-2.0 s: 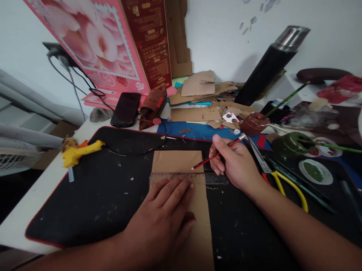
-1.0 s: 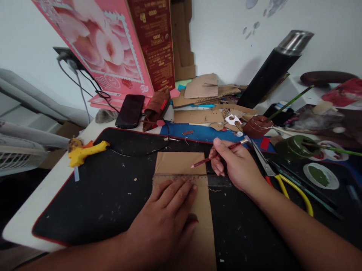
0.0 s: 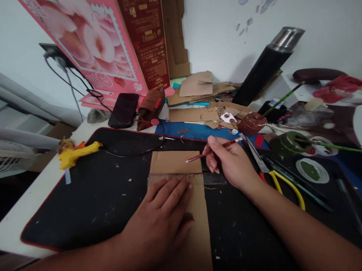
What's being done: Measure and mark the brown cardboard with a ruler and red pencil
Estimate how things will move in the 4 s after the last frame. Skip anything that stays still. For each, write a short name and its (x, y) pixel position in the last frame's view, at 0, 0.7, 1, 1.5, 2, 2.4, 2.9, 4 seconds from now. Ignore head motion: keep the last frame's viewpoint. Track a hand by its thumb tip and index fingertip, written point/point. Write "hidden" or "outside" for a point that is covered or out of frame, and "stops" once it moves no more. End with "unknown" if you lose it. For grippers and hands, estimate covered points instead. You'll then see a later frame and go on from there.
clear plastic ruler: (187, 179) (196, 177) (193, 176) (201, 179) (198, 181) (199, 182) (202, 181) (203, 180)
red pencil: (214, 150) (224, 144) (225, 145) (221, 150) (221, 149) (221, 149) (218, 152) (218, 151)
left hand: (194, 215)/(194, 189) (191, 218)/(202, 193) (185, 209)/(190, 187) (190, 210)/(195, 188) (188, 209)/(192, 187) (189, 211)/(196, 189) (191, 214)/(199, 189) (190, 215)/(199, 188)
right hand: (207, 134)/(204, 154) (217, 128)/(211, 148) (217, 127)/(212, 149) (212, 133)/(208, 154) (211, 133)/(208, 152) (211, 133)/(208, 152) (207, 137)/(205, 156) (208, 136)/(206, 154)

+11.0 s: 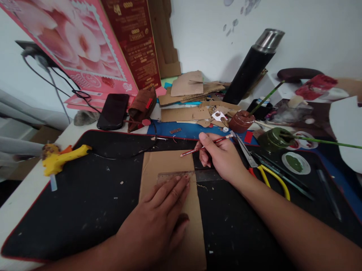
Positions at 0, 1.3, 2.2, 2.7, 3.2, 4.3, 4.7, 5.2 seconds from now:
red pencil: (206, 145) (208, 147) (194, 159) stops
left hand: (182, 213)/(191, 186) (183, 213)/(192, 186) (190, 217)/(192, 185) stops
right hand: (198, 131)/(197, 150) (198, 131)/(198, 150) (183, 146)/(185, 165) stops

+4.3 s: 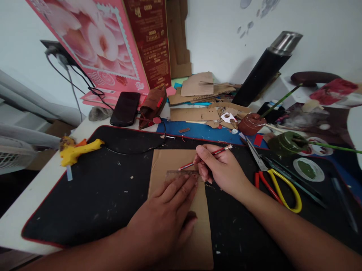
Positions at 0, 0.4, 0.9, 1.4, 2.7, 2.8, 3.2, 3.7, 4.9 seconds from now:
red pencil: (205, 158) (205, 158) (205, 158) (205, 158) (195, 165) stops
right hand: (195, 145)/(196, 163) (195, 144)/(196, 163) (195, 145)/(196, 164) (195, 144)/(196, 163) (187, 156)/(185, 174) (187, 156)/(184, 173) stops

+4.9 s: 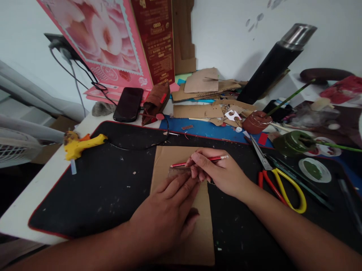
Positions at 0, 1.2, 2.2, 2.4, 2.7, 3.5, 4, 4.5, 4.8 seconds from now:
red pencil: (200, 161) (200, 162) (199, 162) (201, 161) (206, 157) (218, 152) stops
left hand: (202, 213)/(202, 180) (201, 213)/(203, 180) (202, 213)/(202, 181) (202, 214)/(203, 181) (199, 211)/(203, 182) (191, 208)/(203, 182) (191, 207)/(202, 181) (191, 208)/(202, 182) (193, 209)/(202, 183)
right hand: (190, 153)/(187, 168) (189, 153)/(186, 169) (189, 153)/(186, 168) (192, 151)/(188, 167) (200, 145)/(193, 161) (211, 134)/(207, 156) (213, 130)/(207, 153) (211, 132)/(202, 153) (208, 135)/(204, 156)

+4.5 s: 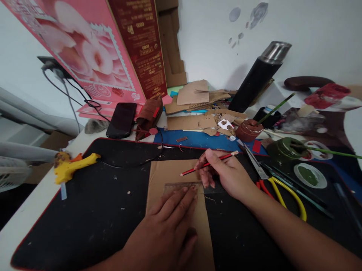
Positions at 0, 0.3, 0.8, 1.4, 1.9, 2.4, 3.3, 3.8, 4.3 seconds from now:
red pencil: (209, 163) (210, 165) (205, 170) (205, 171) (204, 171) (204, 172) (211, 166) (215, 165) (217, 165)
left hand: (190, 227)/(199, 198) (192, 228)/(199, 199) (194, 229)/(200, 198) (197, 231)/(200, 197) (200, 234)/(200, 198) (200, 234)/(200, 198) (198, 231)/(199, 198) (191, 227)/(198, 200) (195, 228)/(200, 202)
right hand: (203, 148)/(196, 168) (200, 150)/(198, 171) (193, 158)/(192, 177) (192, 161)/(192, 178) (192, 161)/(191, 178) (191, 162)/(191, 178) (199, 152)/(198, 171) (202, 147)/(205, 170) (203, 146)/(207, 169)

